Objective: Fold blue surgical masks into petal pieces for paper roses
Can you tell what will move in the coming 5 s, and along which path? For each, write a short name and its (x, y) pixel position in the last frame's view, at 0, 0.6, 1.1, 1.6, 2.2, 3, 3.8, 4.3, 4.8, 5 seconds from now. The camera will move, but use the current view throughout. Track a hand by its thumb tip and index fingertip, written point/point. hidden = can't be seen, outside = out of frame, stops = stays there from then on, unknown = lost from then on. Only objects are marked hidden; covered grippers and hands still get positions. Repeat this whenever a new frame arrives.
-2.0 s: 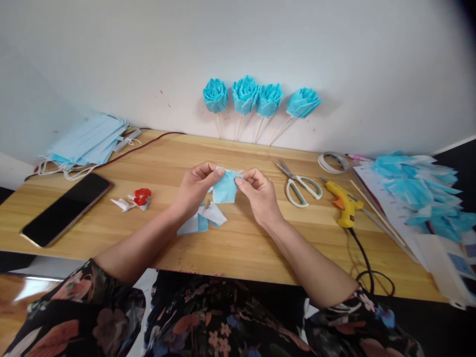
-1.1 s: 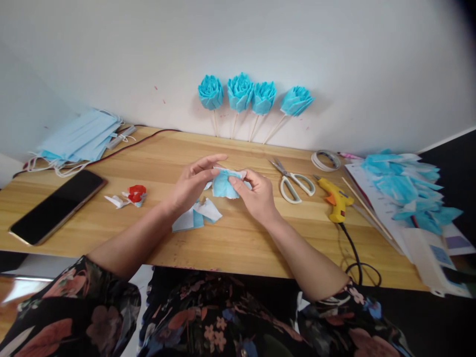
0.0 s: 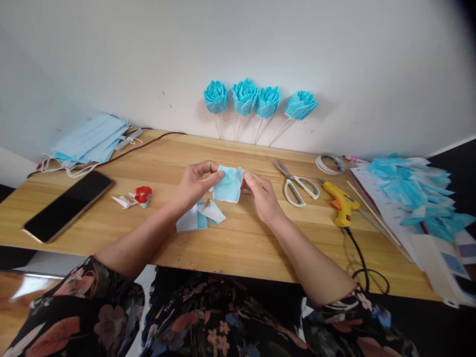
left hand: (229, 174)/(220, 179) (234, 177)/(226, 182) (227, 178)/(220, 183) (228, 174)/(222, 180) (231, 177)/(224, 180) (228, 176)/(224, 184) (234, 178)/(226, 184) (230, 175)/(222, 180) (223, 166)/(224, 172) (229, 174)/(221, 182)
right hand: (242, 173)/(239, 191) (236, 179)/(238, 185) (233, 182)/(236, 189) (236, 178)/(233, 184) (241, 176)/(238, 190) (235, 184)/(242, 192) (234, 183)/(239, 193) (238, 176)/(238, 185) (244, 171)/(243, 182) (241, 173)/(241, 182)

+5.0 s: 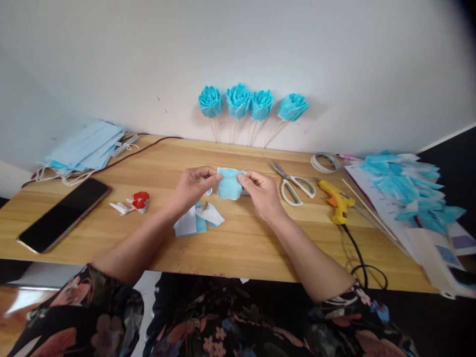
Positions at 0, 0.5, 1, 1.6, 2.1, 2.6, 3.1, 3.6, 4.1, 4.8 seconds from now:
blue and white square of mask fabric: (229, 183) (227, 180) (235, 173) (228, 176) (227, 184) (226, 181) (226, 179) (232, 173) (233, 171) (229, 181)
left hand: (226, 177)/(219, 185) (222, 173)/(215, 180) (226, 178)/(220, 184) (215, 165)/(219, 177) (222, 174)/(220, 181) (220, 173)/(216, 184) (218, 170)/(214, 185) (222, 173)/(226, 173) (225, 181)/(224, 171) (224, 177)/(219, 181)
right hand: (238, 175)/(238, 185) (232, 180)/(236, 190) (240, 174)/(244, 186) (234, 179)/(238, 189) (245, 172)/(236, 185) (249, 168)/(237, 181) (232, 180)/(235, 189) (239, 176)/(242, 186) (239, 175)/(240, 182) (242, 172)/(237, 182)

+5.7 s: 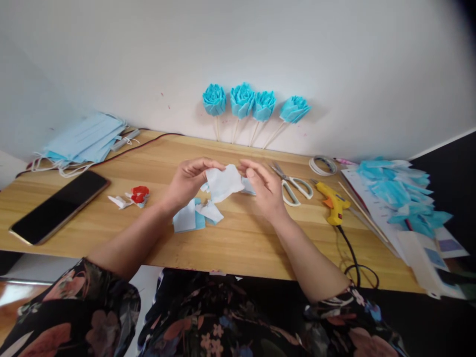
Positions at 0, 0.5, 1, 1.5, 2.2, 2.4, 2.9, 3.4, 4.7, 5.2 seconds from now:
blue and white square of mask fabric: (224, 182) (240, 178) (255, 169) (233, 178) (219, 173) (221, 174) (236, 179) (228, 181) stops
left hand: (221, 170)/(222, 171) (221, 169)/(225, 155) (232, 178)/(233, 176) (215, 161)/(228, 168) (217, 167)/(213, 172) (219, 163)/(217, 174) (229, 176)/(225, 183) (229, 177)/(227, 182) (230, 181)/(231, 185) (232, 182)/(228, 187)
right hand: (248, 171)/(238, 163) (252, 168)/(252, 172) (271, 156)/(270, 164) (244, 165)/(247, 169) (227, 190)/(219, 185) (229, 184)/(226, 186) (237, 177)/(238, 180) (231, 183)/(229, 184) (233, 185)/(233, 189) (232, 187)/(231, 192)

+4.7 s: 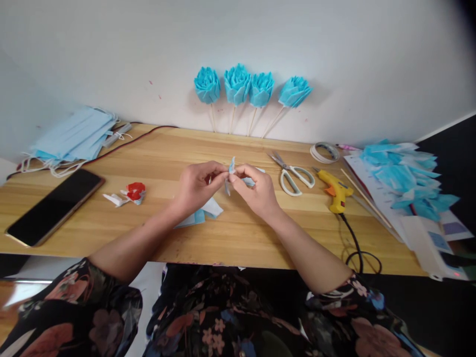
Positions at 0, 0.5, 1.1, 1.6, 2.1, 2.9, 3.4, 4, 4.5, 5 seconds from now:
blue and white square of mask fabric: (231, 174) (228, 175) (227, 176) (231, 179) (230, 176) (229, 172) (233, 163) (235, 168) (225, 179) (219, 181)
left hand: (227, 174)/(229, 177) (230, 174)/(226, 180) (227, 171)/(223, 179) (237, 177)/(228, 176) (231, 169)/(226, 172) (221, 164)/(216, 167) (221, 161)/(217, 167) (209, 149)/(213, 163) (224, 166)/(221, 172) (225, 169)/(224, 172)
right hand: (231, 177)/(232, 181) (230, 179)/(230, 184) (232, 177)/(232, 182) (236, 173)/(234, 185) (235, 174)/(230, 180) (241, 168)/(236, 181) (252, 155)/(242, 163) (249, 161)/(245, 160) (247, 165)/(241, 162) (244, 169)/(242, 167)

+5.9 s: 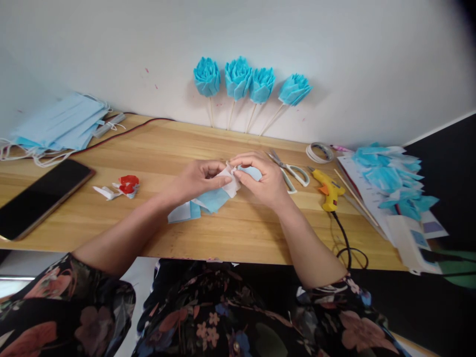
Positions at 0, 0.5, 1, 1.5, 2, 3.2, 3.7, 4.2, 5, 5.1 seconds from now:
blue and white square of mask fabric: (220, 188) (220, 193) (220, 188) (222, 189) (221, 187) (222, 187) (224, 182) (226, 179) stops
left hand: (235, 180)/(231, 183) (235, 177)/(232, 182) (225, 168)/(223, 174) (225, 169)/(223, 175) (223, 168)/(222, 175) (230, 163)/(221, 180) (224, 165)/(220, 175) stops
right hand: (235, 171)/(229, 168) (231, 173)/(224, 164) (233, 170)/(228, 155) (229, 169)/(232, 172) (236, 162)/(230, 163) (227, 172)/(229, 174) (243, 158)/(236, 152) (235, 165)/(234, 150) (241, 159)/(234, 151) (238, 161)/(233, 152)

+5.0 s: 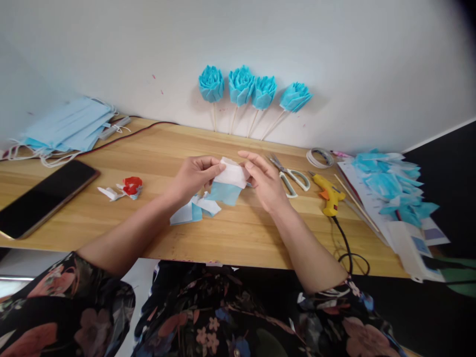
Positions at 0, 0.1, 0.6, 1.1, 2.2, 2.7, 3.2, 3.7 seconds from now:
left hand: (227, 167)/(221, 177) (227, 168)/(222, 177) (224, 158)/(223, 172) (233, 177)/(235, 163) (223, 168)/(229, 155) (222, 167)/(230, 150) (220, 154)/(227, 147) (226, 165)/(219, 173)
right hand: (243, 162)/(237, 155) (240, 164)/(235, 155) (238, 168)/(237, 153) (245, 164)/(244, 149) (256, 162)/(244, 152) (236, 171)/(237, 175) (241, 168)/(240, 172) (244, 163)/(237, 162)

